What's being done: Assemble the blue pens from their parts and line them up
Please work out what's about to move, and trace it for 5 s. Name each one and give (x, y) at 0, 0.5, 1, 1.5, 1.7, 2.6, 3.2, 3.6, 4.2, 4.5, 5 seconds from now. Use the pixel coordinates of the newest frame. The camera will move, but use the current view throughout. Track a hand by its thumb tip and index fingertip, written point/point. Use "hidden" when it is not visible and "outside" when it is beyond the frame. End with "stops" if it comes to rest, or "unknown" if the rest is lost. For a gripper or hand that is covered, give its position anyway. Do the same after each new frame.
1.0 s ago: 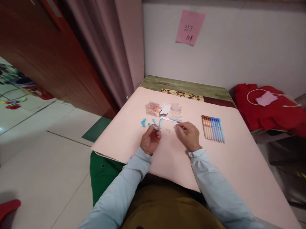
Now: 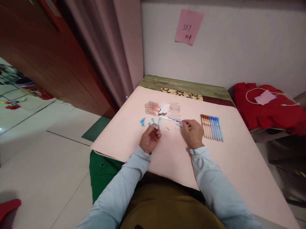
left hand: (154, 125)/(156, 126) (154, 125)/(156, 126) (158, 127)/(159, 126) (163, 129)/(162, 128) (163, 129)/(162, 129) (161, 131)/(161, 129) (161, 131)/(161, 128) (163, 132)/(164, 129) (158, 126)/(159, 126) stops
right hand: (183, 123)/(182, 123) (176, 129)/(175, 130) (172, 129)/(171, 130) (170, 132)/(169, 133) (168, 133)/(169, 133) (173, 127)/(173, 131) (176, 126)/(176, 130) (184, 122)/(184, 125) (181, 131)/(181, 129) (182, 131)/(182, 132) (183, 129)/(183, 130)

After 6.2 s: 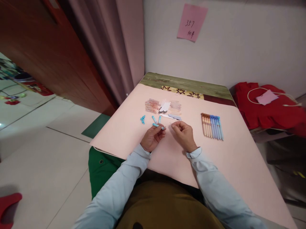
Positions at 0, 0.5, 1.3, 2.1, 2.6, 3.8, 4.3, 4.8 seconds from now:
bright blue pen upper barrel: (159, 127) (157, 125) (157, 126) (161, 128) (165, 130) (156, 125) stops
left hand: (162, 127)/(163, 126) (159, 125)/(161, 124) (160, 125)/(162, 125) (165, 129)/(166, 128) (168, 132)/(169, 134) (157, 125)/(158, 124) stops
right hand: (173, 126)/(173, 127) (177, 126)/(176, 127) (173, 131)/(172, 132) (170, 132)/(172, 130) (167, 137)/(171, 133) (189, 123)/(188, 123) (181, 119)/(183, 123) (183, 121)/(184, 123)

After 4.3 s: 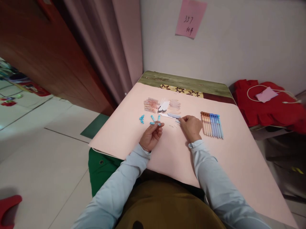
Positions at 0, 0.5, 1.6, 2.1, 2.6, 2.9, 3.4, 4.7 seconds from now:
bright blue pen upper barrel: (155, 124) (156, 124) (161, 128) (152, 123) stops
pale blue pen lower barrel: (178, 123) (178, 123) (178, 123) (178, 123) (179, 125) (185, 118) (172, 121) (174, 120)
left hand: (157, 124)/(159, 123) (158, 124)/(159, 123) (164, 128)/(165, 132) (153, 122)/(154, 123) stops
right hand: (181, 118)/(182, 122) (182, 120)/(183, 122) (164, 132)/(167, 131) (188, 122)/(188, 123) (184, 125)/(185, 124) (187, 121)/(187, 119) (176, 120)/(175, 118) (177, 121)/(176, 120)

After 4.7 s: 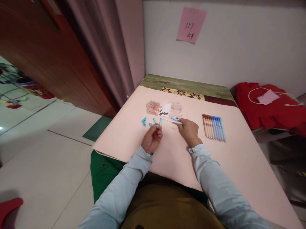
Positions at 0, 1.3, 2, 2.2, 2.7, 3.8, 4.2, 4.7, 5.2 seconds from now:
pale blue pen lower barrel: (177, 123) (180, 139) (181, 140) (180, 140) (178, 138) (177, 133) (177, 133) (176, 132) (170, 132)
white pen refill: (166, 119) (165, 130) (165, 130) (165, 130) (166, 131) (166, 129) (167, 129) (167, 129) hidden
left hand: (156, 125)/(158, 125) (152, 125)/(153, 123) (151, 125)/(153, 122) (152, 125)/(153, 122) (153, 125)/(154, 121) (158, 125)/(159, 126) (162, 127)/(162, 127) stops
right hand: (180, 123)/(178, 122) (177, 138)/(177, 141) (178, 139)/(177, 141) (177, 138)/(176, 141) (173, 136)/(174, 139) (174, 132)/(174, 131) (173, 133)/(173, 131) (172, 132)/(172, 132) (171, 131)/(171, 133)

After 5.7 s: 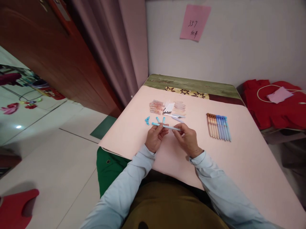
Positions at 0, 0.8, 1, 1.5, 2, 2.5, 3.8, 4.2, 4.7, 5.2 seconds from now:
bright blue pen upper barrel: (157, 125) (158, 125) (158, 125) (158, 125) (159, 125) (159, 125) (166, 123) (160, 125) stops
small blue pen end cap: hidden hidden hidden hidden hidden hidden (147, 122) (155, 121) stops
left hand: (163, 124)/(163, 125) (163, 124)/(164, 125) (164, 125)/(164, 125) (164, 125)/(165, 126) (165, 125)/(165, 126) (164, 125)/(165, 127) (149, 124)/(149, 124) (154, 119)/(155, 119) (154, 120)/(155, 119) (156, 121)/(156, 120)

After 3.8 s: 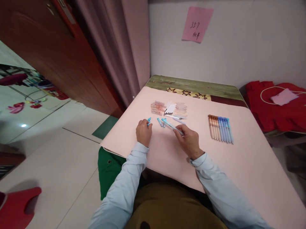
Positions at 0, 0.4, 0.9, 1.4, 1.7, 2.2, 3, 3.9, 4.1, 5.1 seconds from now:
bright blue pen upper barrel: (167, 124) (161, 126) (161, 125) (161, 126) (162, 127) (167, 119) (234, 125) (233, 123) stops
pale blue pen lower barrel: (177, 130) (174, 132) (174, 131) (172, 132) (171, 134) (173, 129) (236, 136) stops
small blue pen end cap: (149, 123) (156, 122) (156, 122) (157, 122) (157, 123) (164, 114) (233, 118) stops
left hand: (151, 125)/(150, 125) (156, 120)/(156, 120) (156, 121)/(156, 120) (157, 121)/(158, 121) (158, 122)/(158, 121) (151, 119)/(157, 120) (160, 121)/(160, 121) (159, 122)/(160, 122) (158, 121)/(159, 122) (157, 123)/(156, 122)
right hand: (175, 130)/(177, 130) (174, 133)/(175, 133) (174, 132)/(175, 133) (173, 133)/(174, 134) (172, 134)/(173, 135) (174, 132)/(175, 131) (236, 132)/(236, 135) (244, 122)/(243, 123) (224, 114)/(222, 113) (191, 118)/(189, 119)

